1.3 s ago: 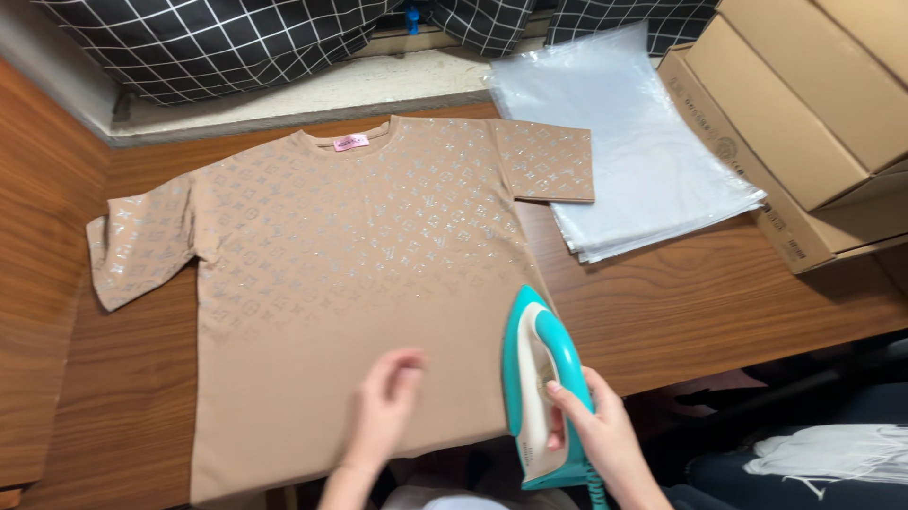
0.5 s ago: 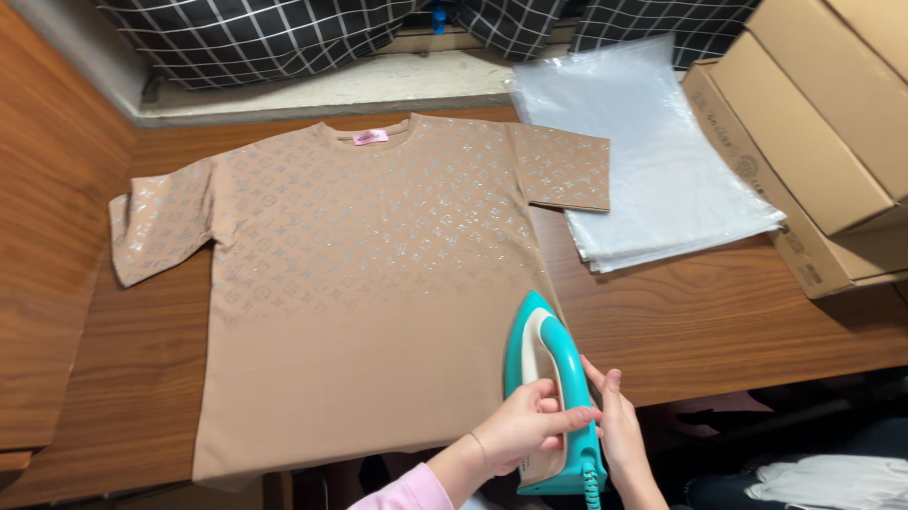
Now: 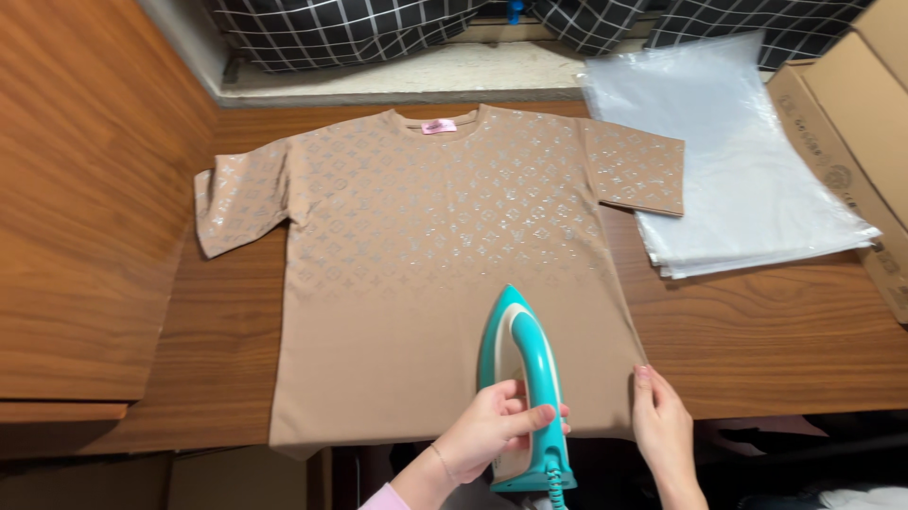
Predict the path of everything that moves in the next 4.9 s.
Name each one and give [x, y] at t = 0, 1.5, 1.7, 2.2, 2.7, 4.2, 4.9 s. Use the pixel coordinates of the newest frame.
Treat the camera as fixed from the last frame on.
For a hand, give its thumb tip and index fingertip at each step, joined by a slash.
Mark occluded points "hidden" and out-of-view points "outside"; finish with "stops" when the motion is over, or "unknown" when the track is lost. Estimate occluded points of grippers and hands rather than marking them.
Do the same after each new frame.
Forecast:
teal and white iron: [522, 390] [242, 423] [222, 415] [118, 300] [149, 315] [98, 414] [98, 414]
beige patterned T-shirt: [447, 266] [447, 266] [447, 266] [447, 266] [447, 266] [448, 287] [450, 266]
left hand: [554, 411]/[553, 400] [294, 458]/[309, 420] [260, 448]/[277, 405] [196, 390]/[178, 348] [186, 392]/[176, 363] [293, 270]/[280, 279] [294, 264]/[282, 266]
right hand: [642, 372]/[635, 371] [595, 366]/[630, 352] [595, 366]/[631, 352] [594, 369]/[630, 356] [598, 369]/[632, 357] [607, 257]/[625, 266] [604, 246]/[621, 248]

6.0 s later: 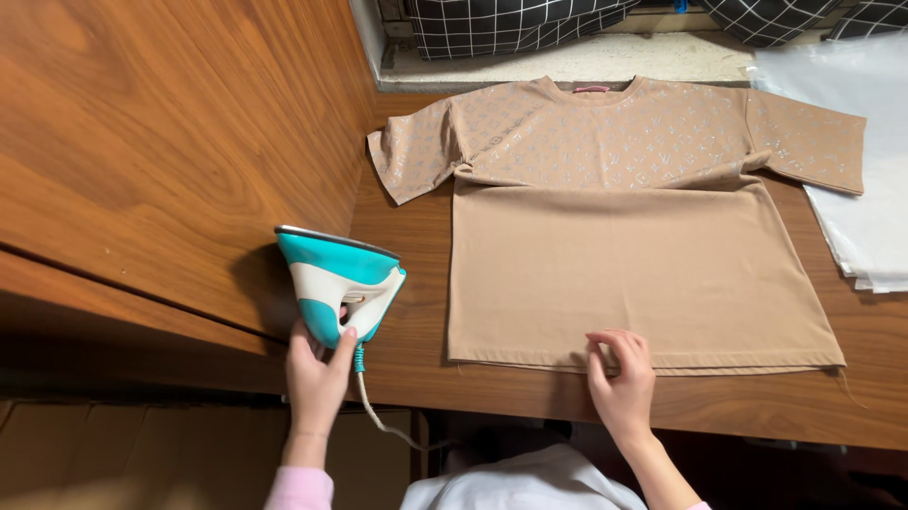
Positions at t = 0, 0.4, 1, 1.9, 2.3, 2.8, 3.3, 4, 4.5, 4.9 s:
teal and white iron: [340, 283] [430, 342] [499, 327] [709, 329] [821, 336] [830, 338] [831, 339] [622, 341] [526, 339] [484, 343]
left hand: [352, 331]/[334, 311] [440, 326]/[420, 301] [459, 303]/[456, 285] [447, 321]/[464, 297] [446, 319]/[463, 298] [759, 328]/[744, 305] [892, 367]/[871, 360] [658, 367]/[651, 358] [547, 363]/[548, 352] [505, 369]/[507, 357]
right hand: [596, 348]/[588, 341] [480, 384]/[475, 349] [502, 324]/[498, 321] [740, 328]/[718, 334] [864, 332]/[833, 345] [872, 339]/[848, 326] [895, 344]/[846, 334] [722, 327]/[716, 310] [641, 333]/[663, 304] [641, 332]/[662, 303]

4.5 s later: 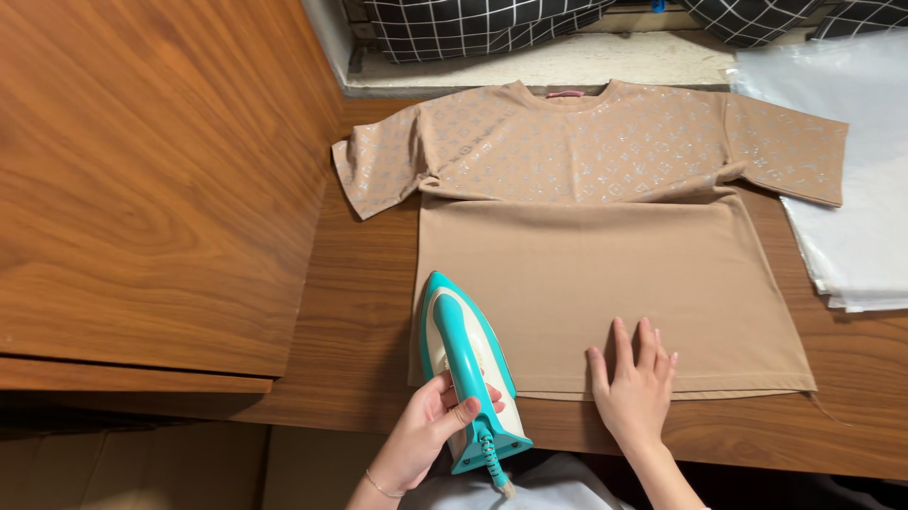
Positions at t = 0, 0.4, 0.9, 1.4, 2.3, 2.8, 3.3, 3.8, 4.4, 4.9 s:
teal and white iron: [465, 368] [418, 374] [329, 321] [302, 315] [267, 268] stops
beige patterned T-shirt: [585, 231] [585, 231] [585, 231] [585, 231] [581, 242] [598, 282] [618, 295] [646, 378] [659, 468] outside
left hand: [477, 400]/[486, 383] [434, 406]/[443, 390] [348, 439]/[358, 400] [313, 379]/[312, 361] [376, 293]/[369, 273] [441, 280]/[422, 260] [503, 406]/[504, 396] [549, 292]/[566, 278] [511, 403]/[491, 384] [366, 436]/[351, 441]
right hand: [594, 354]/[617, 324] [595, 353]/[616, 323] [595, 351]/[616, 323] [499, 350]/[530, 309] [616, 398]/[606, 378] [753, 464]/[791, 438] [506, 352]/[511, 346] outside outside outside

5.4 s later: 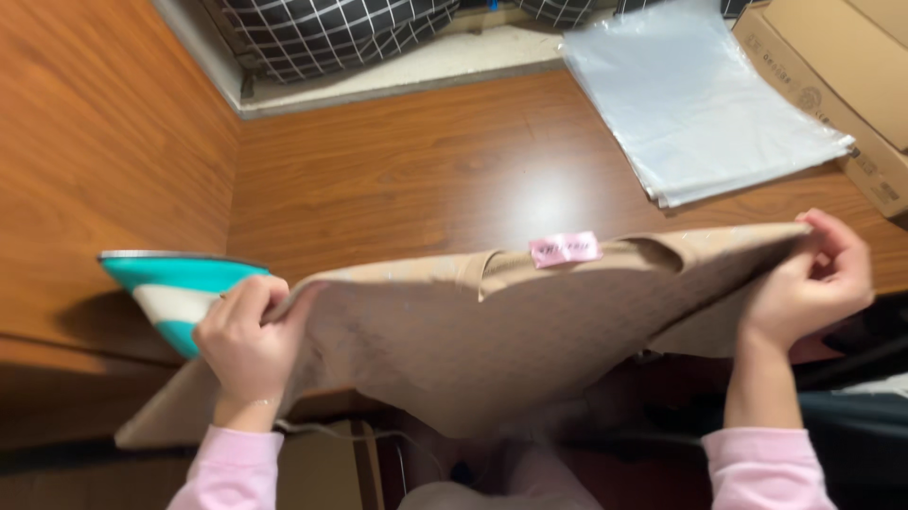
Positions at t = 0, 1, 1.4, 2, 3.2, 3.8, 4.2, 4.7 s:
beige patterned T-shirt: [504, 333] [499, 192] [503, 185] [499, 195] [507, 204] stops
left hand: [318, 281]/[278, 318] [390, 113]/[369, 117] [376, 125]/[358, 135] [270, 188]/[264, 191] [259, 212]/[231, 213] [454, 284]/[434, 251] [388, 339]/[372, 307] [205, 407]/[178, 409]
right hand: [817, 237]/[809, 216] [604, 84]/[595, 74] [588, 91]/[596, 75] [662, 130]/[652, 120] [682, 141]/[705, 115] [554, 278]/[550, 253] [650, 284]/[659, 262] [554, 286]/[558, 256]

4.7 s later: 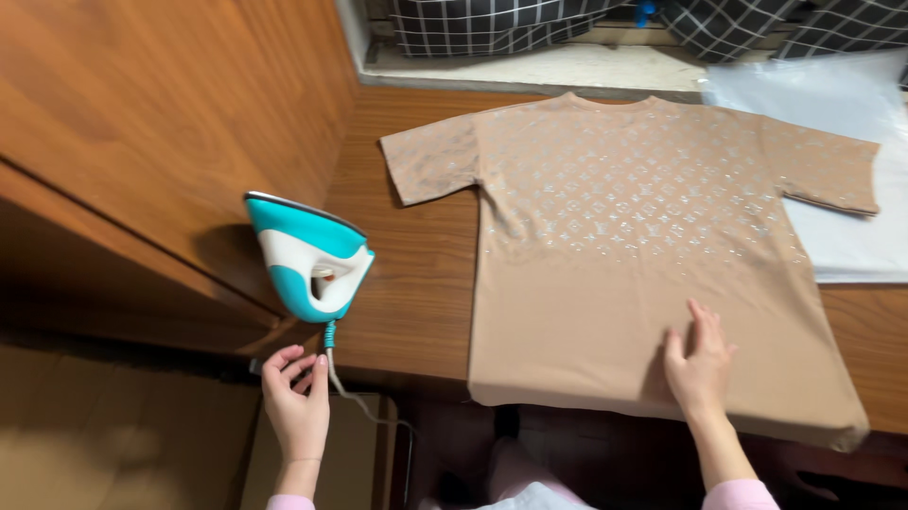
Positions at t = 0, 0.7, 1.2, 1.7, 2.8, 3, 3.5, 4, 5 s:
teal and white iron: [309, 256] [358, 216] [445, 164] [423, 171] [432, 136] [431, 149] [430, 162] [439, 157] [577, 313]
left hand: [321, 359]/[297, 354] [361, 198]/[361, 219] [459, 114]/[453, 135] [432, 123]/[428, 141] [396, 104]/[399, 119] [386, 164]/[377, 152] [396, 189]/[392, 160] stops
right hand: [675, 335]/[687, 304] [519, 211]/[517, 188] [503, 184]/[502, 164] [502, 182]/[504, 162] [431, 143]/[435, 109] [431, 150]/[422, 124] [428, 155]/[427, 140] [425, 143]/[451, 134] [577, 308]/[606, 280]

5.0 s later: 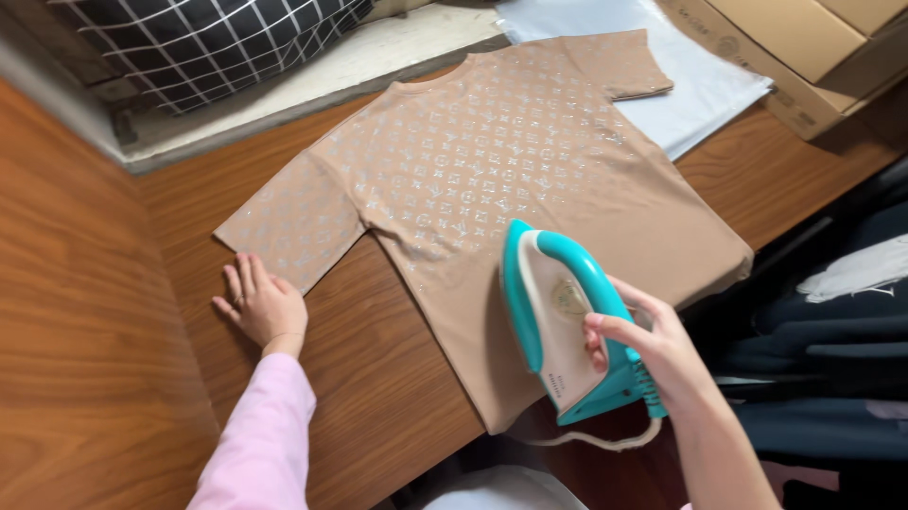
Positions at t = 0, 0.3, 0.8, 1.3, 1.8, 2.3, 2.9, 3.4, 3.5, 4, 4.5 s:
teal and white iron: [570, 320] [576, 271] [431, 173] [416, 163] [495, 125] [579, 91] [593, 86] [594, 82] [591, 82] [521, 103] [445, 149]
left hand: [272, 282]/[254, 255] [330, 246]/[317, 223] [357, 216]/[340, 197] [353, 219]/[336, 199] [351, 221]/[335, 200] [350, 222]/[335, 202] [378, 151]/[362, 147] [631, 52]/[622, 62] [626, 52]/[616, 63] [546, 75]/[541, 88] [446, 130]/[447, 135]
right hand: [580, 324]/[577, 275] [580, 266]/[573, 220] [422, 154]/[406, 137] [412, 141]/[399, 134] [499, 97]/[492, 90] [588, 62]/[585, 62] [625, 31]/[614, 44] [615, 69]/[603, 81] [613, 73]/[604, 76] stops

